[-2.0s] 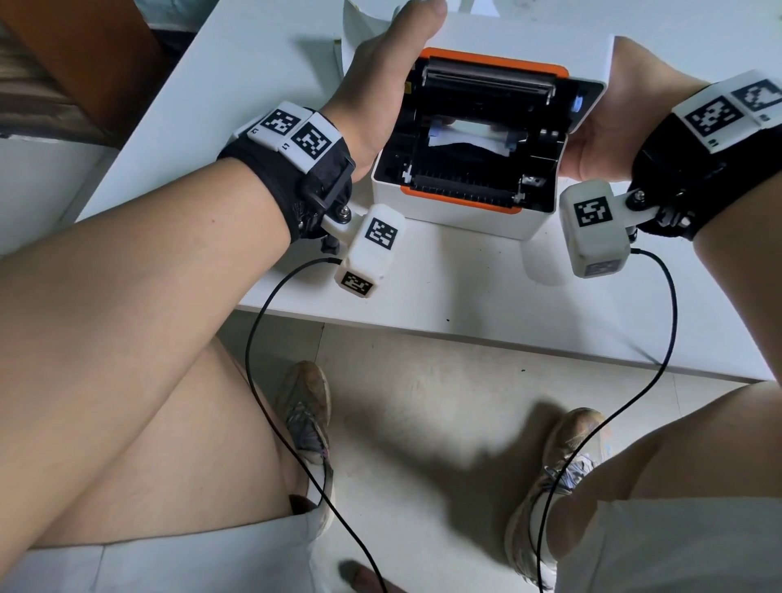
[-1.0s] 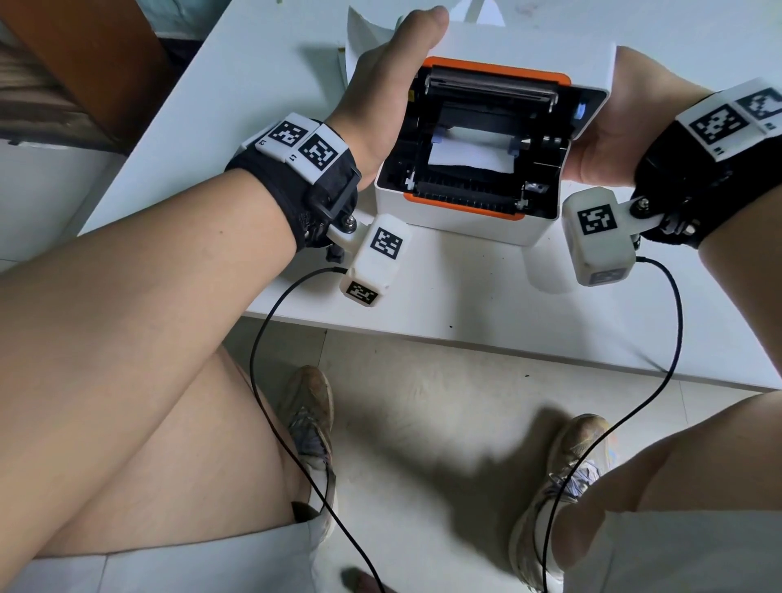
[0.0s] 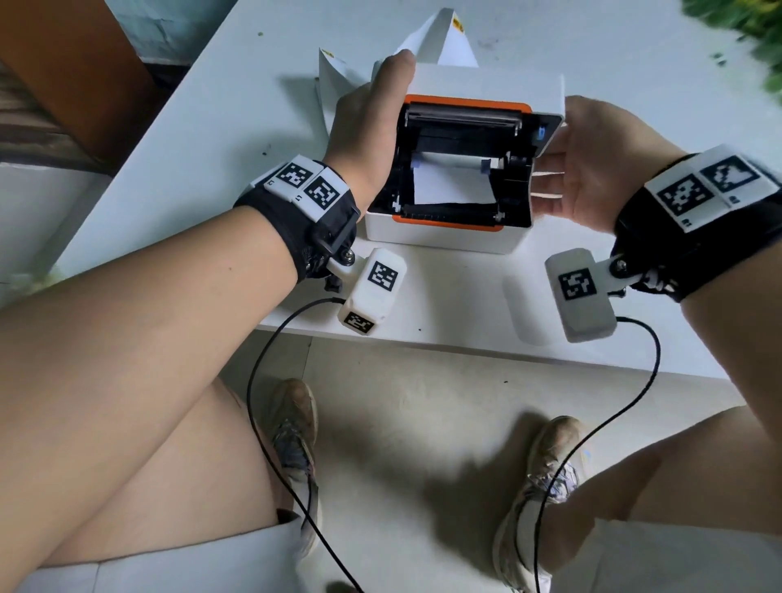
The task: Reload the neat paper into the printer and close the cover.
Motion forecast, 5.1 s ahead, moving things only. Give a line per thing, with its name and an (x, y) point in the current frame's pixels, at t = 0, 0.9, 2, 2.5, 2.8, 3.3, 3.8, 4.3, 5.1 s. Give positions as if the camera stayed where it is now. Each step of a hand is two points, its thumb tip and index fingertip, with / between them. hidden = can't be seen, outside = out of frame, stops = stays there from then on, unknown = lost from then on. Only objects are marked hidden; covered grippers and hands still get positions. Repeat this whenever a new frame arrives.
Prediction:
white and orange label printer: (462, 165) (483, 148) (462, 140) (458, 140) (455, 137) (455, 139) (454, 160) (456, 153) (460, 149)
white folded label paper strip: (452, 182) (452, 182) (439, 170) (437, 170) (435, 171) (437, 174) (434, 207) (445, 205) (447, 225)
left hand: (405, 61)/(424, 115) (432, 42)/(423, 102) (394, 50)/(392, 99) (397, 49)/(398, 105) (402, 52)/(399, 101) (418, 71)/(406, 110) (418, 190)/(401, 112) (415, 181)/(401, 107) (428, 173)/(354, 100)
right hand: (539, 111)/(504, 136) outside/(553, 71) (443, 223)/(444, 187) (471, 193)/(445, 192) (467, 195)/(444, 195) (487, 193)/(438, 180) (487, 218)/(448, 211) (471, 210)/(490, 245) (460, 220)/(464, 235)

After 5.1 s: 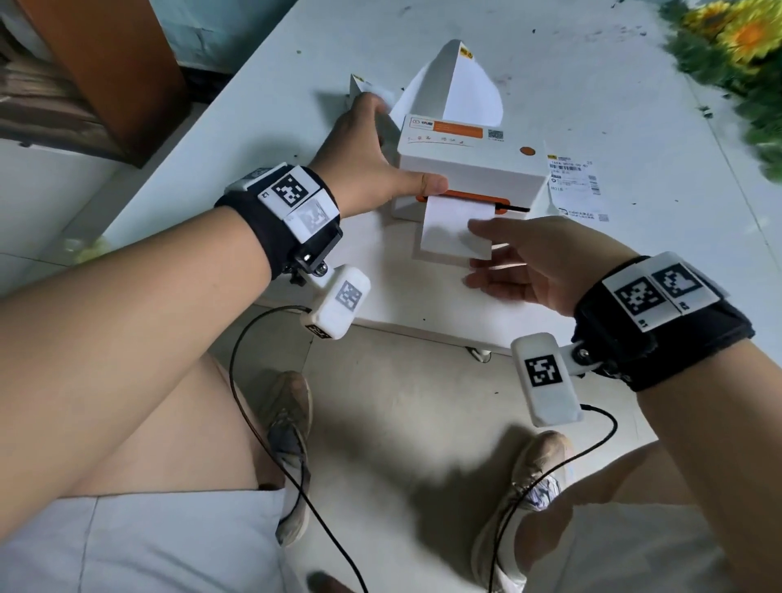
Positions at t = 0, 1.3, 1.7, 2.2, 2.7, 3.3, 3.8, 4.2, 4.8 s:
white and orange label printer: (472, 165) (472, 164) (472, 164) (430, 164) (391, 149) stops
white folded label paper strip: (456, 229) (456, 244) (469, 242) (423, 240) (390, 229) (399, 224) (401, 233) (402, 236) (412, 232)
left hand: (442, 183)/(383, 115) (431, 231)/(423, 219) (402, 85)/(386, 142) (375, 142)/(372, 148) (328, 91)/(341, 133) (339, 68)/(371, 129) (304, 179)/(311, 170) (348, 194)/(343, 194) (396, 196)/(394, 189)
right hand: (467, 225)/(469, 239) (479, 218)/(480, 231) (498, 198)/(502, 209) (454, 194)/(456, 211) (412, 185)/(418, 209) (433, 188)/(432, 212) (433, 193)/(438, 213) (429, 200)/(438, 224) (441, 205)/(450, 226)

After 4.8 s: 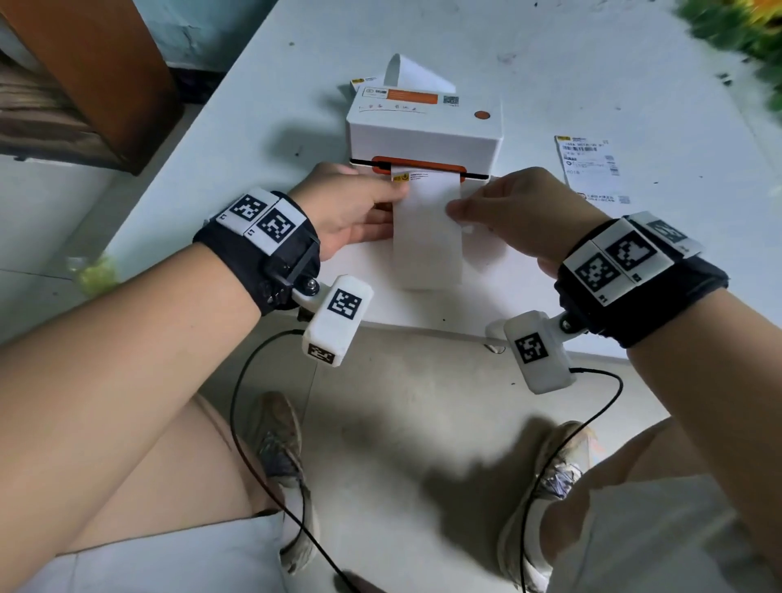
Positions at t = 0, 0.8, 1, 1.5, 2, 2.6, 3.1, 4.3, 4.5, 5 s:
white and orange label printer: (424, 137) (424, 137) (416, 140) (431, 150) (436, 151) (441, 149) (447, 146) (459, 149) (459, 149) (468, 144)
white folded label paper strip: (428, 230) (404, 223) (445, 238) (445, 238) (445, 238) (445, 238) (445, 238) (453, 241) stops
left hand: (407, 191)/(403, 184) (386, 182)/(352, 170) (400, 130)/(361, 142) (380, 106)/(384, 133) (383, 116)/(380, 139) (382, 121)/(381, 143) (388, 108)/(382, 136) (425, 147)/(403, 111) (423, 149)/(403, 111) (425, 152)/(397, 115)
right hand: (455, 199)/(464, 219) (451, 180)/(461, 203) (466, 143)/(487, 168) (462, 151)/(481, 156) (500, 114)/(489, 133) (511, 117)/(492, 139) (517, 123)/(496, 135) (451, 214)/(479, 214) (449, 221)/(477, 219) (476, 174)/(484, 181)

